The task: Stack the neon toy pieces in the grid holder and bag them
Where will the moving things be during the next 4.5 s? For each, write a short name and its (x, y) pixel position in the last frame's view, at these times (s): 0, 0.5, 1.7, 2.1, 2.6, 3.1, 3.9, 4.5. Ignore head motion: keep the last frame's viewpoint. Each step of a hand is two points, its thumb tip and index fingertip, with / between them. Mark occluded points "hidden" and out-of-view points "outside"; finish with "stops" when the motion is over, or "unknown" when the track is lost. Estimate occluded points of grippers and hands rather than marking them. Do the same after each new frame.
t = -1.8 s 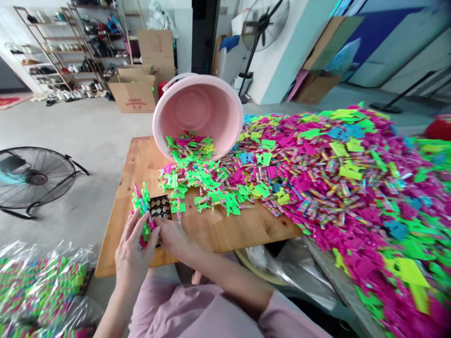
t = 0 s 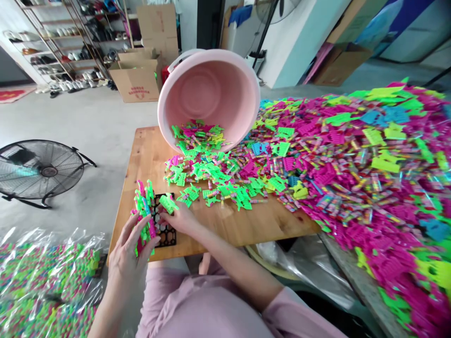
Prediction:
green toy piece: (168, 204) (157, 208) hidden hidden hidden hidden hidden hidden
green toy piece: (185, 198) (185, 198) (190, 196) (153, 207) hidden hidden hidden hidden
green toy piece: hidden hidden hidden (184, 196) (183, 196) (181, 197) (154, 204) hidden
left hand: (153, 235)/(149, 217) (153, 235)/(150, 217) (149, 244)/(148, 217) (149, 242)/(149, 217) (221, 247)/(218, 226) (153, 218)/(147, 200) (153, 219)/(152, 196) (152, 221)/(152, 199)
right hand: (158, 215)/(158, 209) (154, 219)/(155, 215) (170, 209)/(174, 205) (154, 215)/(153, 209) (193, 189)/(187, 190) (181, 212)/(182, 212) (159, 215)/(156, 203) (178, 159)/(174, 159)

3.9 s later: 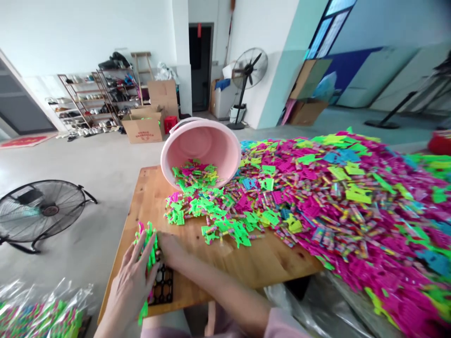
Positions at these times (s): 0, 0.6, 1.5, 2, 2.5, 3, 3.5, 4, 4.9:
magenta toy piece: (175, 197) (171, 198) (154, 228) (154, 223) (154, 223) hidden hidden hidden hidden
magenta toy piece: hidden hidden hidden hidden hidden (192, 210) (178, 258) (164, 280) (160, 274)
left hand: (153, 258)/(154, 233) (152, 260)/(154, 236) (154, 249)/(147, 230) (143, 258)/(136, 234) (149, 249)/(144, 234) (141, 267)/(140, 245) (151, 264)/(152, 245) (140, 264)/(150, 247) (157, 266)/(162, 262)
right hand: (159, 254)/(156, 241) (179, 195)/(174, 195) (165, 240)/(161, 228) (199, 230)/(201, 213) (194, 184)/(195, 179) (187, 220)/(188, 219) (171, 272)/(175, 273) (166, 278)/(165, 274) (184, 257)/(186, 250)

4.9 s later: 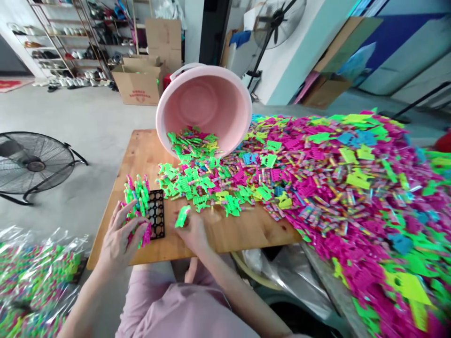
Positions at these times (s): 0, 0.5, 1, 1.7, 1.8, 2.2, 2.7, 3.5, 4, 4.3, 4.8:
green toy piece: (183, 217) (151, 213) (148, 221) (148, 221) (148, 221) (148, 221) hidden hidden hidden hidden hidden
green toy piece: hidden hidden hidden (172, 220) (170, 207) (152, 211) hidden hidden hidden hidden hidden
magenta toy piece: hidden hidden hidden (212, 186) (212, 186) (212, 186) (213, 183) (150, 200) (150, 205) (150, 205) hidden
green toy piece: hidden hidden hidden hidden hidden hidden hidden hidden (183, 179) (168, 188) (154, 199)
left hand: (145, 225)/(150, 223) (149, 227)/(146, 205) (151, 227)/(149, 212) (142, 237)/(145, 211) (143, 237)/(146, 214) (144, 236)/(143, 213) (148, 228)/(144, 201) (146, 224)/(146, 199) (146, 226)/(146, 203) (150, 224)/(147, 196) (148, 223)/(146, 196)
right hand: (174, 220)/(177, 214) (153, 229)/(152, 224) (205, 185)/(204, 178) (184, 221)/(185, 219) (174, 216)/(174, 216) (149, 224)/(148, 214) (214, 190)/(208, 186) (151, 214)/(149, 208) (191, 178)/(186, 181) (157, 202)/(161, 200) (164, 203)/(161, 197)

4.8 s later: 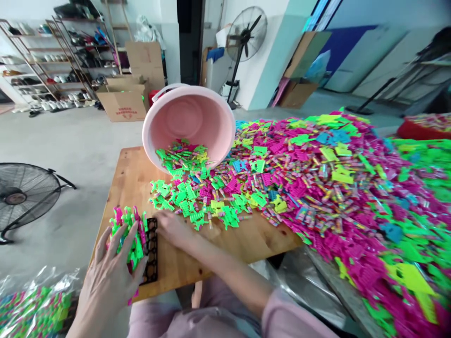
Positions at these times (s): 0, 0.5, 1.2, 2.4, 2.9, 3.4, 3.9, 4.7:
green toy piece: hidden (181, 221) (161, 201) (141, 207) hidden hidden hidden hidden
green toy piece: hidden hidden (198, 221) (198, 221) (164, 243) (159, 256) (149, 250) hidden
left hand: (141, 252)/(136, 221) (141, 255)/(133, 222) (141, 254)/(134, 223) (129, 238)/(125, 215) (131, 252)/(133, 234) (132, 253)/(134, 235) unknown
right hand: (157, 224)/(154, 217) (191, 235)/(185, 225) (150, 216)/(150, 211) (197, 198)/(190, 186) (156, 260)/(161, 243) (152, 262)/(153, 258) (150, 261)/(151, 254) (205, 183)/(202, 184)

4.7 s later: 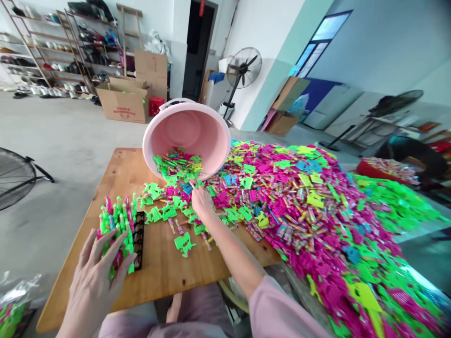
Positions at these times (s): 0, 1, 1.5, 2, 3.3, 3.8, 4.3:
blue toy piece: (187, 189) (150, 237) (147, 243) (143, 251) stops
magenta toy piece: hidden hidden hidden hidden hidden (209, 198) (147, 222)
left hand: (128, 255)/(127, 233) (136, 268)/(129, 252) (133, 267)/(125, 250) (140, 255)/(137, 233) (134, 263)/(140, 231) (134, 263)/(136, 228) (134, 263)/(137, 229)
right hand: (198, 192)/(194, 194) (134, 249)/(137, 244) (136, 257)/(135, 245) (178, 231)/(176, 237) (200, 200)/(194, 195) (208, 204)/(211, 195) (138, 231)/(142, 226)

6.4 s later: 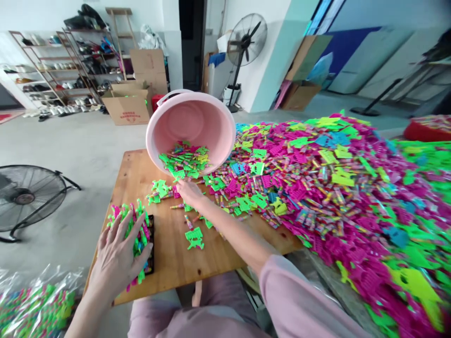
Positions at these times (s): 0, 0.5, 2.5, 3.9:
magenta toy piece: (176, 191) (163, 228) hidden hidden
clear plastic bag: hidden hidden (314, 290) (284, 323)
left hand: (146, 241)/(143, 216) (94, 225)/(116, 208) unknown
right hand: (181, 189)/(176, 191) (171, 239)/(171, 230) (297, 297)/(287, 296) (269, 334)/outside

